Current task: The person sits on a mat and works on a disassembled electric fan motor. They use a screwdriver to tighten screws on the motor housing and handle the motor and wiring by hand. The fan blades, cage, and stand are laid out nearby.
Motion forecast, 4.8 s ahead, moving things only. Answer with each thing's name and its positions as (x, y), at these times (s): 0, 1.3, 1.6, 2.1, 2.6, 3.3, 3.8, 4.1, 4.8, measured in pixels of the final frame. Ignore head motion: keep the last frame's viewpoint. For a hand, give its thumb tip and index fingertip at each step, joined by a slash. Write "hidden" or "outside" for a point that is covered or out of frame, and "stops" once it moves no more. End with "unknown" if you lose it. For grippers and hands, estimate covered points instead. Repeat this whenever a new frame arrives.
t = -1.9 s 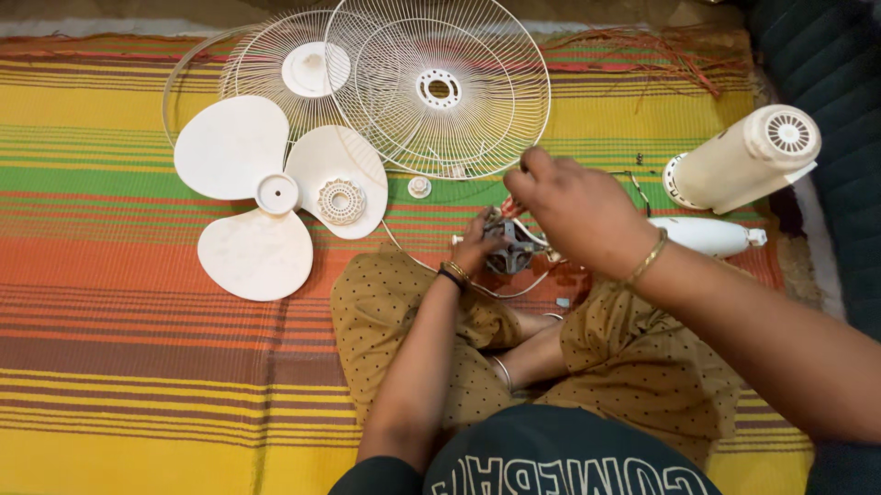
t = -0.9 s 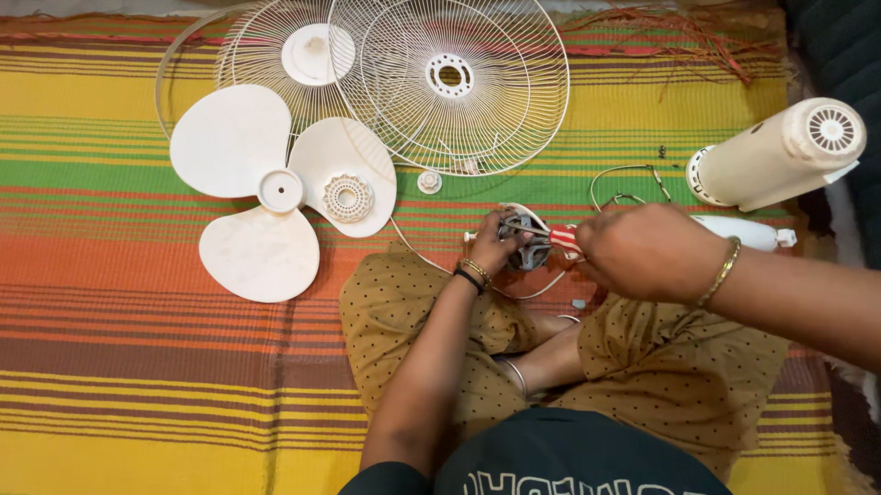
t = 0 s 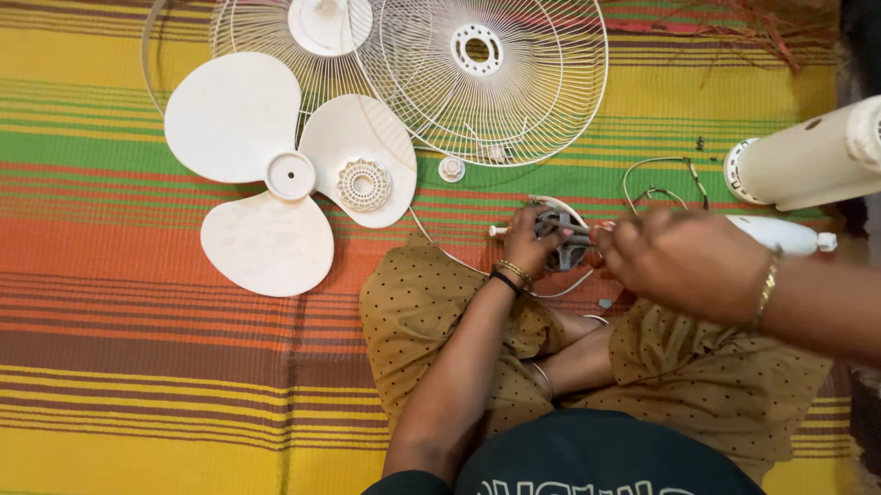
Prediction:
red and white handled screwdriver: (600, 231) (684, 289) (676, 286) (654, 273) (650, 273) (648, 273) (648, 271) (647, 273) (649, 266)
right hand: (641, 257)/(601, 227) (719, 323)/(702, 284) (714, 317)/(694, 285) (719, 315)/(678, 284) (716, 321)/(677, 290) (700, 318)/(672, 280) (712, 315)/(672, 279) (697, 318)/(665, 278) (710, 309)/(672, 279)

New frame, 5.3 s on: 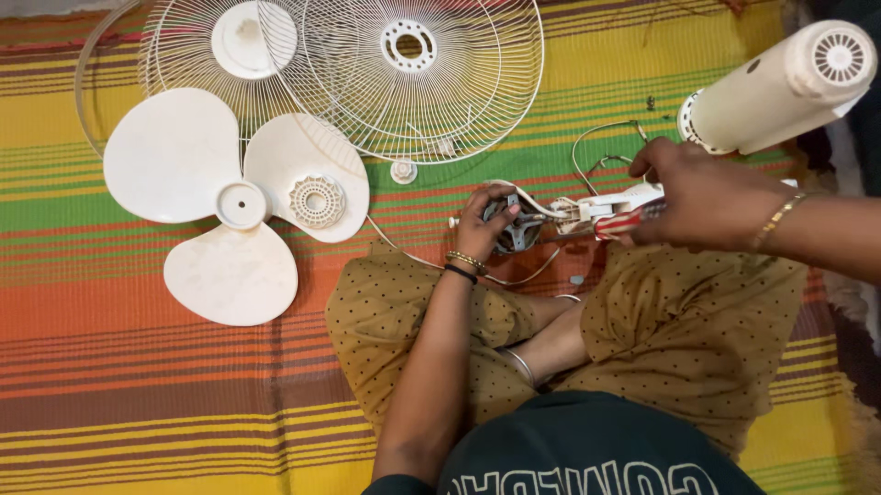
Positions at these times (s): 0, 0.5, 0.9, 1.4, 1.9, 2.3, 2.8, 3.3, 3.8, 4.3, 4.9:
red and white handled screwdriver: (614, 226) (603, 226) (591, 238) (597, 228) (627, 246) (633, 226) (625, 215) (629, 209) (612, 210) (624, 235) (628, 209)
grey metal fan motor: (513, 224) (514, 224) (516, 218) (519, 220) (531, 224) (531, 220) (525, 218) (528, 214) (525, 211) stops
left hand: (516, 208)/(510, 191) (514, 208)/(508, 191) (512, 201)/(507, 183) (511, 196)/(503, 177) (507, 191)/(501, 177) (506, 187)/(498, 173) (502, 179)/(495, 167) (504, 177)/(498, 165) (500, 176)/(495, 163) (501, 175)/(495, 162) (493, 168)/(491, 157)
right hand: (636, 234)/(642, 173) (617, 217)/(627, 186) (625, 270)/(632, 228) (621, 229)/(628, 190) (621, 254)/(628, 217) (613, 223)/(648, 178) (609, 193)/(673, 157) (626, 172)/(678, 152) (601, 194)/(666, 153) (623, 236)/(643, 197) (655, 210)/(666, 156)

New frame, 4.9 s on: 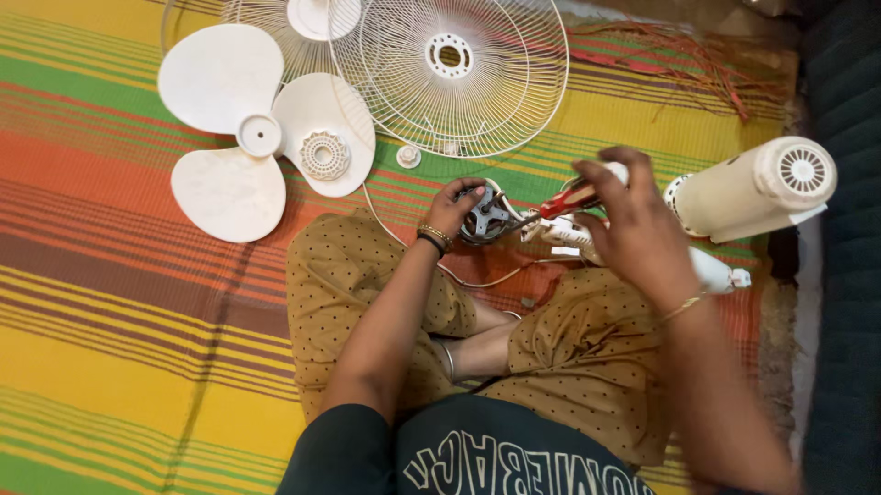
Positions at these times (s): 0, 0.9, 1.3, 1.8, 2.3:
red and white handled screwdriver: (553, 208) (548, 236) (549, 230) (552, 223) (547, 218)
left hand: (481, 191)/(483, 184) (493, 198)/(480, 183) (502, 216)/(498, 191) (585, 353)/(584, 311) (550, 335)/(559, 328)
right hand: (575, 216)/(587, 168) (555, 231)/(606, 224) (553, 237)/(608, 226) (555, 229)/(608, 218) (547, 222)/(599, 207)

